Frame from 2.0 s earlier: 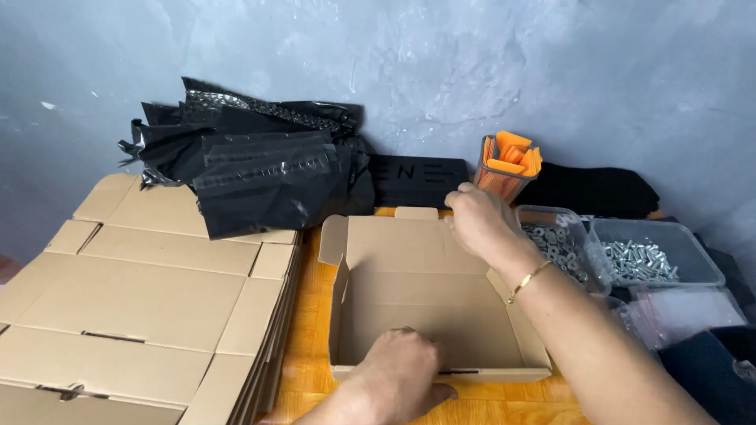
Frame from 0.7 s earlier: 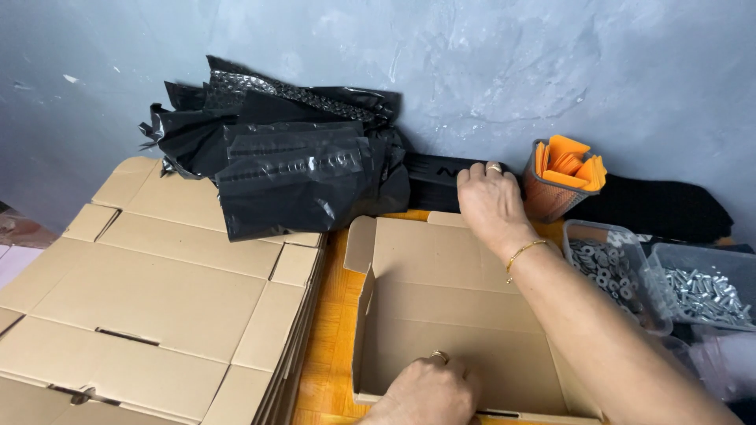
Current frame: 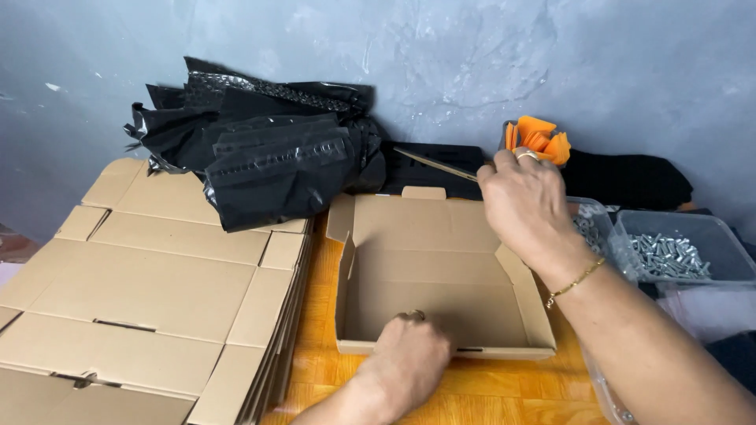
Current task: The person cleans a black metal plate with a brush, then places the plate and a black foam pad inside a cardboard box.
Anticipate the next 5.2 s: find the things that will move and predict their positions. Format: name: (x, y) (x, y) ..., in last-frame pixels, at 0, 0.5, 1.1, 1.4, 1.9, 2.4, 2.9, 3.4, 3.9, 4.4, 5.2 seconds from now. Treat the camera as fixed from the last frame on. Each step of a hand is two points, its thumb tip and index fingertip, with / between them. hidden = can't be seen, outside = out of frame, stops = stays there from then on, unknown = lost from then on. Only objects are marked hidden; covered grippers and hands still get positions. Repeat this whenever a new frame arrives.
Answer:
open cardboard box: (435, 279) (441, 287) (449, 292) (437, 274) (446, 263) (442, 242) (442, 228) stops
black plate with N cutout: (455, 171) (510, 206) (608, 251) (632, 262) (658, 279) (617, 260) (594, 289) (510, 367) (495, 358) (491, 358) (486, 346)
paintbrush with orange-tipped handle: hidden hidden (686, 400) (686, 400) (686, 400) (686, 400) (686, 400) (686, 400) (686, 400) (676, 381) (525, 364)
left hand: (425, 359)/(428, 369) (431, 366)/(440, 366) (435, 389)/(445, 389) (424, 401)/(439, 382) (425, 372)/(430, 380) (422, 310)/(432, 310) (438, 298)/(434, 283) (382, 261)/(429, 302) (412, 319)/(420, 298) (417, 320)/(420, 302) (419, 301)/(417, 292)
right hand: (502, 187)/(497, 185) (550, 220)/(563, 220) (668, 278)/(645, 265) (710, 295)/(682, 278) (643, 248)/(658, 250) (640, 264)/(645, 275) (641, 316)/(650, 306) (565, 405)/(544, 389) (565, 387)/(585, 357) (668, 410)/(688, 375) (536, 395)/(532, 362)

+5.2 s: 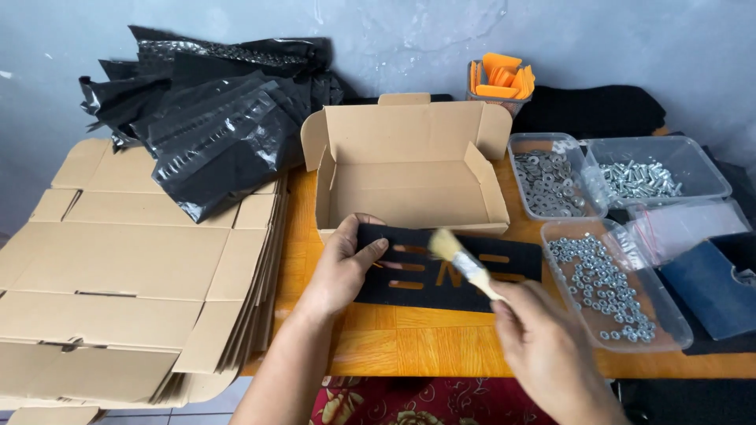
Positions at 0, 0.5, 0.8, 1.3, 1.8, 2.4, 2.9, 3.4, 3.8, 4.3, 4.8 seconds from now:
black plate with N cutout: (448, 272) (453, 274) (444, 264) (445, 262) (446, 268) (444, 267) (442, 269) (438, 272) (427, 274) stops
paintbrush with orange-tipped handle: (484, 283) (461, 300) (555, 289) (532, 272) (496, 243) (406, 304) (454, 260) (559, 290) (600, 291) (599, 279) (607, 290)
left hand: (385, 241)/(383, 232) (388, 240)/(385, 230) (379, 235)/(374, 228) (380, 230)/(380, 225) (362, 212)/(383, 223) (352, 204)/(386, 222) (367, 209)/(386, 224) (368, 223)/(369, 233) (355, 226)/(356, 234) (380, 229)/(352, 236) (380, 234)/(351, 240)
right hand: (500, 313)/(494, 284) (479, 325)/(474, 302) (580, 326)/(565, 293) (537, 274)/(548, 260) (512, 256)/(523, 237) (422, 326)/(422, 306) (478, 277)/(477, 259) (583, 277)/(592, 272) (616, 282)/(616, 283) (629, 272)/(623, 271) (643, 286)/(646, 282)

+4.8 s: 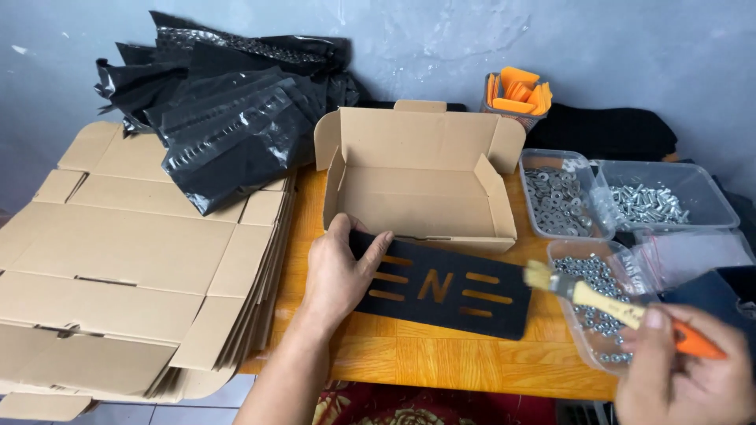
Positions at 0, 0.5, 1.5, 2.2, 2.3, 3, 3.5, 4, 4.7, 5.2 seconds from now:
paintbrush with orange-tipped handle: (619, 311) (549, 317) (580, 334) (597, 330) (568, 332) (576, 310) (471, 303) (424, 326) (443, 306) (427, 309)
left hand: (389, 236)/(359, 240) (391, 235)/(361, 241) (391, 233)/(360, 238) (390, 234)/(361, 241) (391, 234)/(363, 240) (380, 226)/(367, 242) (375, 222)/(363, 238) (375, 221)/(363, 239) (372, 218)/(363, 238) (364, 216)/(349, 251)
right hand: (655, 310)/(658, 305) (579, 333)/(583, 314) (593, 323)/(604, 326) (626, 316)/(635, 318) (581, 329)/(592, 324) (598, 313)/(608, 309) (493, 318)/(500, 300) (434, 348)/(438, 328) (454, 329)/(459, 310) (436, 335)/(442, 315)

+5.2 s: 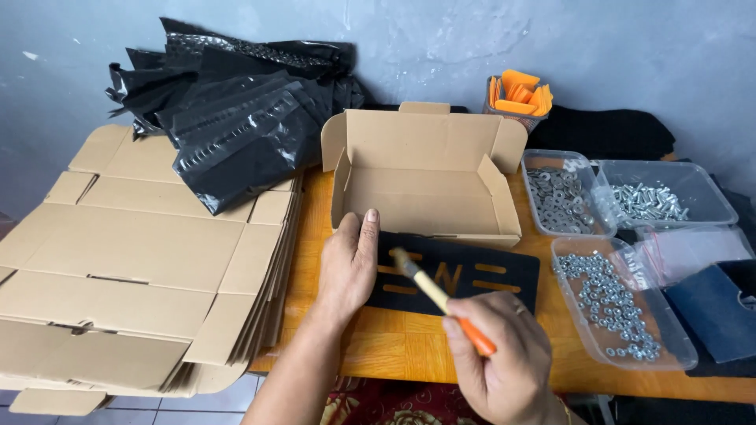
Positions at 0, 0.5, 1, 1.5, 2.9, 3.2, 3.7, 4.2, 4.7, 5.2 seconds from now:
black plate with N cutout: (446, 277) (447, 275) (447, 273) (451, 275) (449, 266) (452, 267) (455, 269) (450, 293) (455, 279) (444, 265)
paintbrush with orange-tipped handle: (441, 299) (491, 304) (485, 298) (518, 309) (598, 306) (586, 309) (623, 302) (525, 290) (573, 260) (583, 282)
left hand: (373, 213)/(359, 248) (394, 231)/(374, 238) (394, 230)/(373, 238) (397, 231)/(375, 236) (393, 227)/(371, 240) (396, 229)/(374, 242) (399, 237)/(372, 249) (400, 268)/(376, 279) (394, 243)/(369, 261) (381, 220)/(364, 242)
right hand: (451, 324)/(456, 304) (513, 309)/(514, 295) (512, 312)/(510, 293) (536, 324)/(542, 305) (629, 315)/(633, 306) (604, 312)/(618, 301) (658, 307)/(664, 297) (527, 293)/(528, 275) (577, 268)/(585, 251) (601, 296)/(615, 281)

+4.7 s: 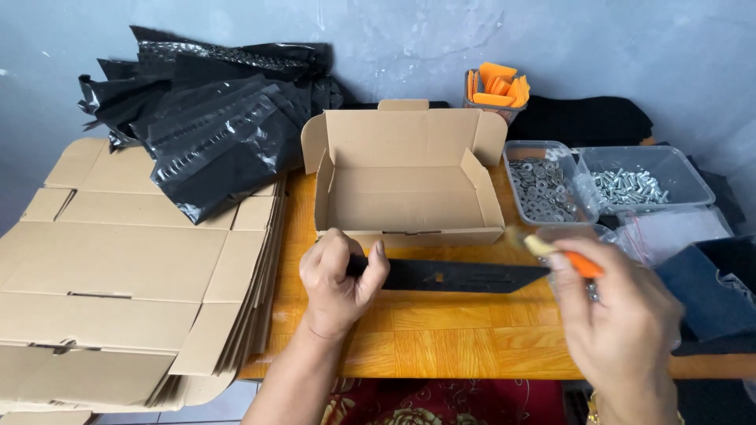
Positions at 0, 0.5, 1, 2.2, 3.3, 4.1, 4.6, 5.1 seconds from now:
black plate with N cutout: (438, 276) (430, 263) (425, 256) (420, 273) (427, 267) (429, 270) (439, 270) (448, 268)
paintbrush with orange-tipped handle: (553, 251) (565, 273) (561, 260) (632, 343) (522, 269) (587, 314) (571, 312) (572, 308)
left hand: (377, 244)/(353, 263) (364, 221)/(349, 244) (359, 218)/(346, 243) (334, 257)/(322, 214) (348, 256)/(348, 216) (348, 259)/(346, 220) (378, 265)/(364, 230) (377, 283)/(384, 229)
right hand: (558, 259)/(564, 242) (583, 286)/(595, 271) (577, 270)/(590, 257) (701, 353)/(684, 340) (546, 283)/(542, 260) (612, 309)/(607, 299) (596, 318)/(591, 305) (597, 313)/(596, 299)

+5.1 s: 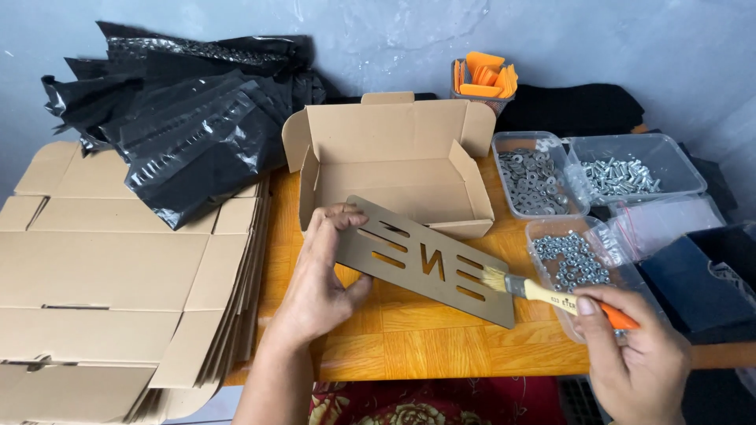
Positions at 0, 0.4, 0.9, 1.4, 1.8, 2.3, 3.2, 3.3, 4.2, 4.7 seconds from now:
black plate with N cutout: (431, 262) (418, 261) (410, 259) (405, 264) (409, 276) stops
paintbrush with orange-tipped handle: (558, 299) (630, 304) (467, 298) (491, 312) (538, 307) (586, 292) (474, 293) (533, 280) (441, 336) (494, 330)
left hand: (360, 280)/(364, 225) (373, 259)/(350, 252) (352, 238)/(333, 228) (350, 239)/(332, 233) (354, 244)/(334, 235) (355, 248)/(339, 240) (355, 246)/(341, 238) (354, 246)/(340, 237) (343, 236)/(342, 238) (343, 237)/(342, 239)
right hand: (582, 304)/(581, 288) (679, 305)/(668, 292) (491, 321)/(486, 303) (512, 333)/(514, 316) (561, 332)/(570, 314) (614, 295)/(622, 291) (494, 318)/(497, 299) (551, 290)/(556, 283) (456, 345)/(451, 331) (526, 359)/(528, 341)

